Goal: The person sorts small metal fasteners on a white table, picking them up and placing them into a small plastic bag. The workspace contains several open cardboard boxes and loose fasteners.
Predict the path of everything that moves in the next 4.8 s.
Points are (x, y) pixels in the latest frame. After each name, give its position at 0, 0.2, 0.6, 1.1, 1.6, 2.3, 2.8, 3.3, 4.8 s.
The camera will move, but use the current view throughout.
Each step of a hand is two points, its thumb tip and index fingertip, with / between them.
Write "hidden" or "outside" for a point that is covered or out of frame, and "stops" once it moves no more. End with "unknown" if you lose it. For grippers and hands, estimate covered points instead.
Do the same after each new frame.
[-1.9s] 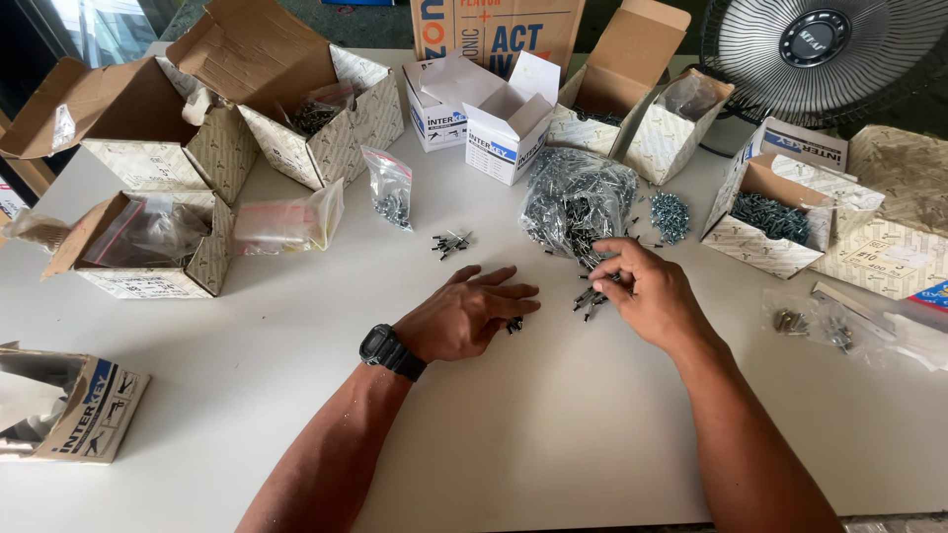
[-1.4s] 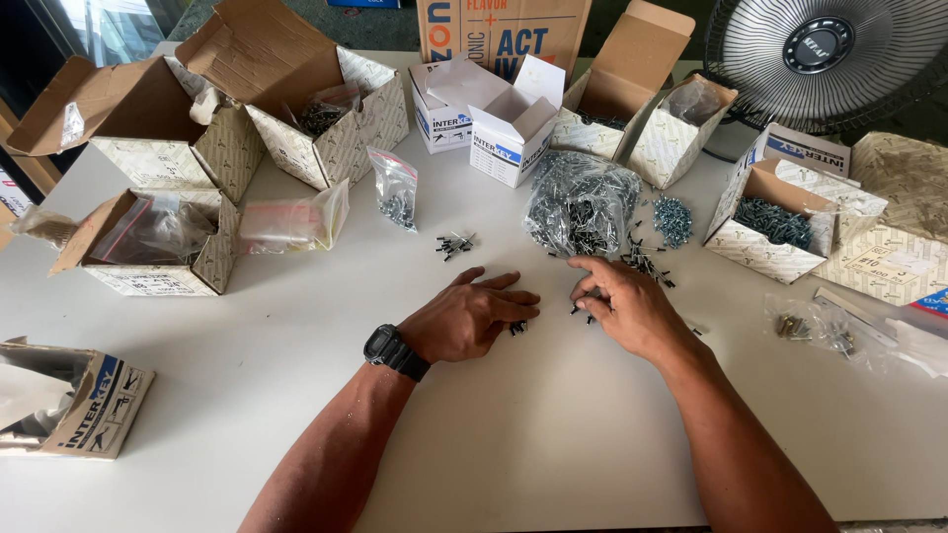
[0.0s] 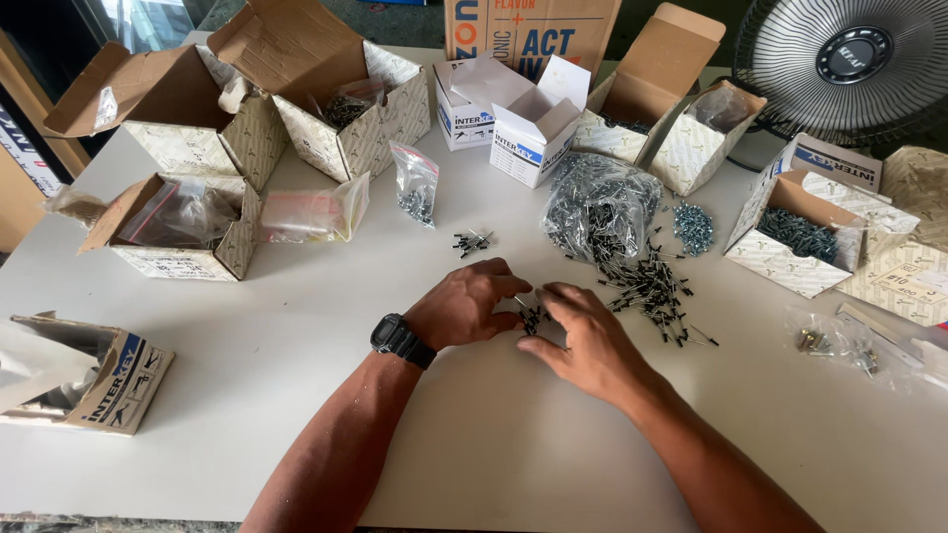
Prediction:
small bunch of black rivets: (530, 317) (529, 319) (515, 317) (496, 303) (495, 227) (504, 229) stops
left hand: (517, 320)/(525, 298) (515, 318)/(516, 304) (489, 270)/(498, 264) (426, 215)/(428, 220) (424, 214)/(427, 219) (441, 218)/(441, 220) (448, 224)/(448, 228) (528, 286)/(528, 289) (588, 325)/(590, 297)
right hand: (522, 335)/(534, 293) (518, 335)/(518, 304) (519, 330)/(513, 310) (527, 322)/(499, 313) (515, 231)/(496, 220) (513, 251)/(513, 218) (516, 269)/(516, 243) (517, 337)/(508, 313) (633, 313)/(623, 304)

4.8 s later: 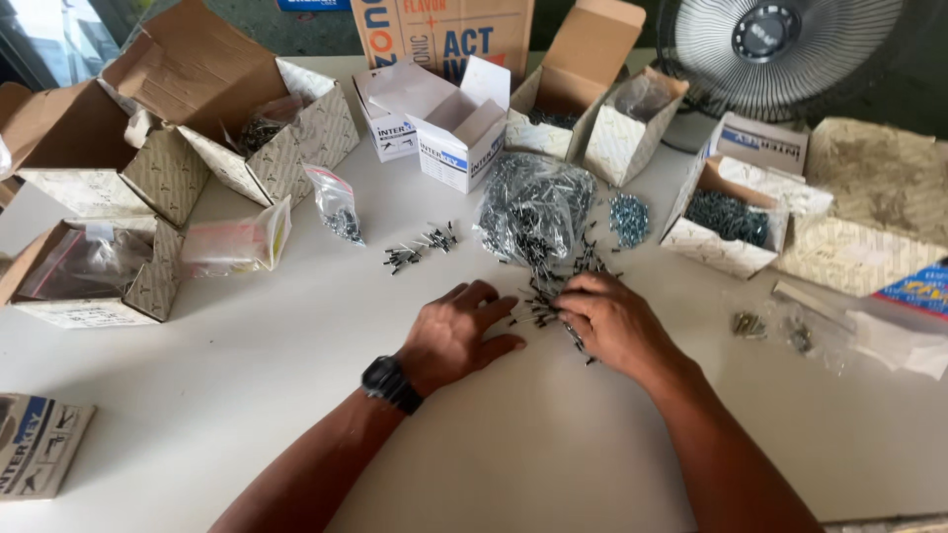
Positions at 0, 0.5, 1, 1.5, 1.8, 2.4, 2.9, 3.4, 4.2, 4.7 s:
small bunch of black rivets: (542, 311) (519, 330) (493, 332) (480, 331) stops
left hand: (513, 336)/(516, 306) (497, 325)/(502, 320) (473, 313)/(474, 323) (498, 349)/(482, 326) (492, 354)/(486, 319) (478, 352)/(487, 321) (471, 363)/(488, 320) (484, 372)/(485, 322) (475, 354)/(486, 321) (465, 349)/(487, 321)
right hand: (567, 315)/(557, 307) (565, 302)/(559, 290) (552, 328)/(545, 322) (547, 331)/(539, 320) (564, 313)/(553, 303) (556, 328)/(551, 316) (504, 349)/(504, 344) (600, 284)/(599, 274) (590, 293)/(586, 288) (588, 298)/(580, 292)

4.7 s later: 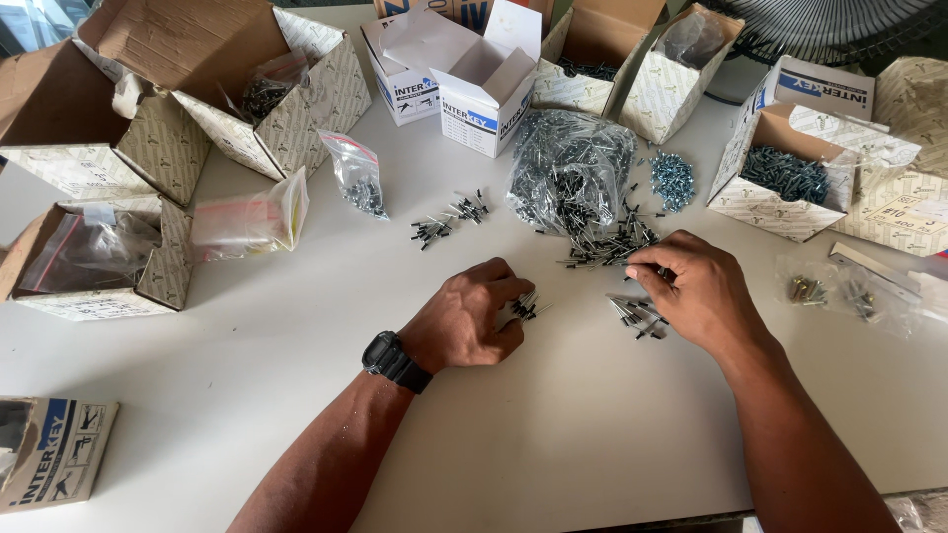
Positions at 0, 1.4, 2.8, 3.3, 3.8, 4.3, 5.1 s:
small bunch of black rivets: (523, 308) (524, 308) (527, 311) (525, 311) (526, 312) (538, 320) (535, 319)
left hand: (510, 326)/(531, 295) (535, 334)/(532, 295) (539, 342)/(531, 295) (534, 343)/(530, 294) (533, 345)/(530, 295) (524, 314)/(529, 297) (504, 305)/(517, 302)
right hand: (638, 266)/(630, 260) (595, 303)/(590, 308) (627, 319)/(628, 319) (629, 322)/(632, 323) (572, 348)/(570, 348) (557, 347)/(550, 326) (545, 358)/(540, 321)

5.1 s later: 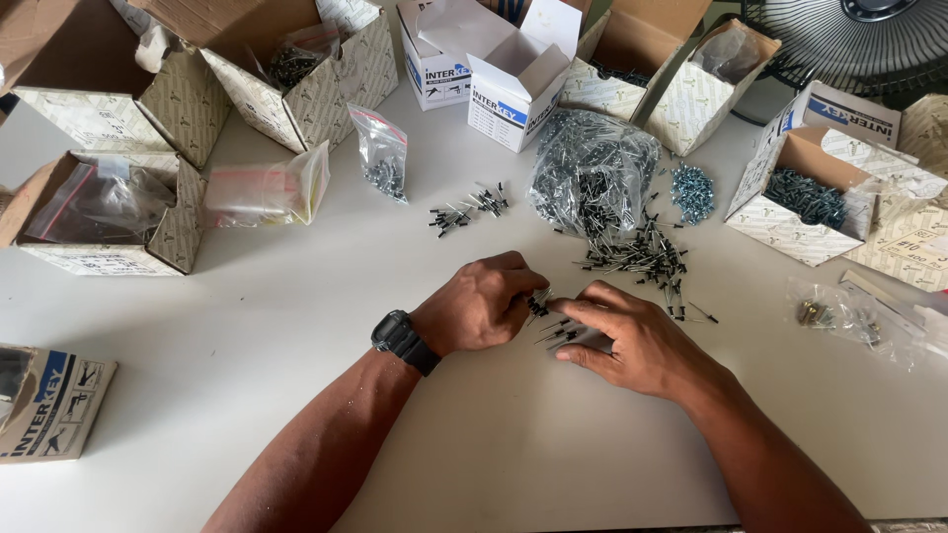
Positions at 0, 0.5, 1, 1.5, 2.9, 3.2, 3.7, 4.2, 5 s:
small bunch of black rivets: (551, 318) (552, 318) (551, 320) (552, 319) (408, 278) (388, 242) (382, 242) (395, 243) (395, 243)
left hand: (521, 301)/(534, 299) (519, 298)/(539, 294) (519, 297)/(538, 297) (519, 296)/(537, 295) (333, 165)/(334, 165) (330, 163)/(333, 162) (331, 164)/(336, 162) (552, 309)/(560, 311) (547, 290)/(552, 272)
right hand: (557, 357)/(555, 320) (554, 354)/(549, 311) (548, 358)/(542, 305) (561, 351)/(553, 300) (432, 292)/(403, 287) (403, 254)/(394, 258) (406, 252)/(378, 237) (569, 342)/(562, 334) (569, 337)/(568, 281)

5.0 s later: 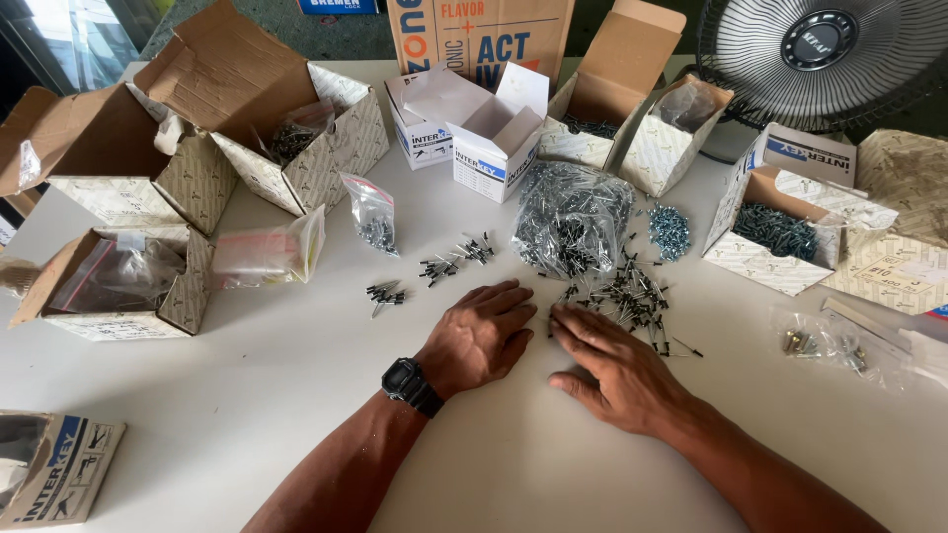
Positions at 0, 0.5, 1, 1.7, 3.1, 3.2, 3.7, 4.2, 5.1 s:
small bunch of black rivets: (557, 318) (561, 325) (563, 333) (559, 345) (552, 359) stops
left hand: (529, 334)/(533, 315) (524, 334)/(541, 304) (537, 366)/(558, 322) (536, 367)/(550, 331) (534, 357)/(532, 356) (534, 358)/(533, 357) (521, 344)/(534, 346) (555, 378)/(539, 359) (546, 362)/(542, 358)
right hand: (554, 378)/(550, 324) (573, 356)/(577, 301) (571, 365)/(567, 294) (573, 375)/(568, 308) (571, 360)/(574, 358) (568, 363)/(571, 359) (568, 366)/(570, 358) (566, 363)/(565, 362) (617, 324)/(604, 309)

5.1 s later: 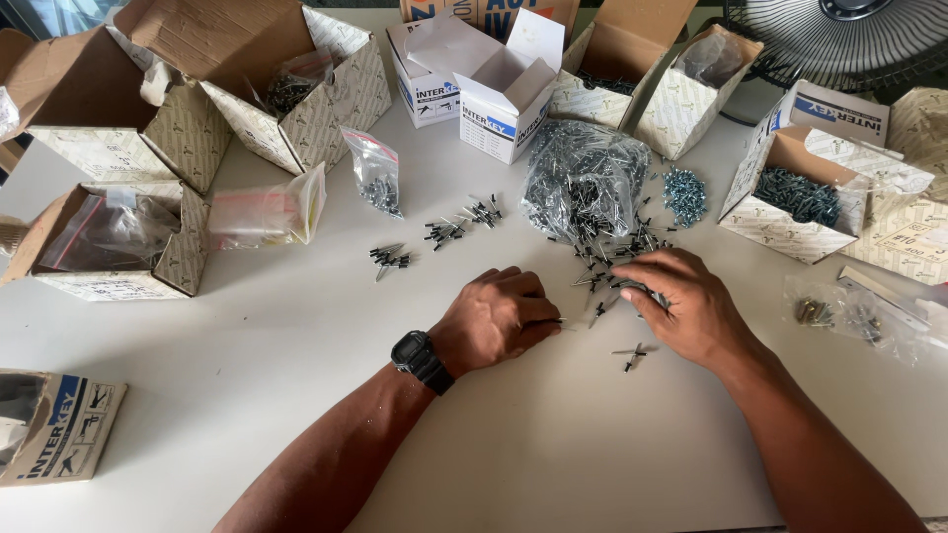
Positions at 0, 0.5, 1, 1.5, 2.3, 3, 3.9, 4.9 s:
small bunch of black rivets: (560, 320) (545, 303) (563, 333) (567, 330) (570, 328) (538, 323) stops
left hand: (556, 327)/(552, 323) (533, 305)/(533, 303) (539, 303)/(536, 304) (557, 336)/(534, 322) (466, 331)/(497, 291) (478, 320)/(499, 297) (484, 277)/(504, 256) (488, 312)/(485, 306)
right hand: (629, 289)/(616, 274) (602, 311)/(587, 303) (582, 327)/(565, 319) (641, 360)/(628, 336) (601, 337)/(583, 305) (554, 337)/(538, 311) (561, 297)/(533, 263) (568, 298)/(535, 246)

